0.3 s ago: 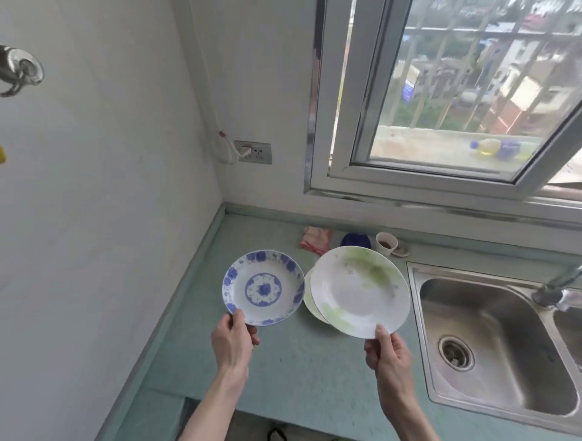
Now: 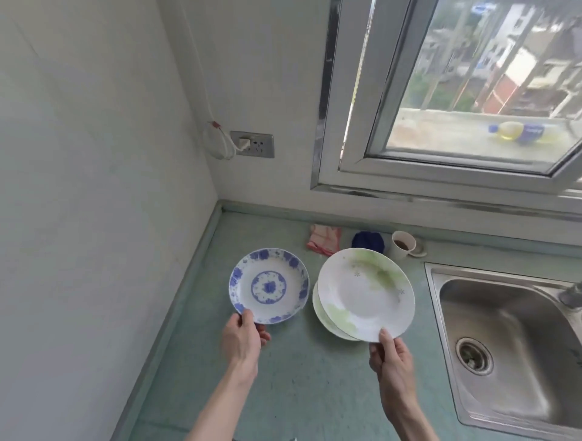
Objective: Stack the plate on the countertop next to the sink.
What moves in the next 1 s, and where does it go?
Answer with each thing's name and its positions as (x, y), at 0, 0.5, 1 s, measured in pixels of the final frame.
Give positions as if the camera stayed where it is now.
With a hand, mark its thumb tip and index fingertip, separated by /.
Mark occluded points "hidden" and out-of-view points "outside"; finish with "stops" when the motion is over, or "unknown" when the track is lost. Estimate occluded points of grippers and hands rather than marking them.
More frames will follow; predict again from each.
white plate with green pattern: (366, 295) (358, 301) (351, 301)
right hand: (381, 330)/(376, 339) (368, 332)/(362, 340) (360, 331)/(354, 339)

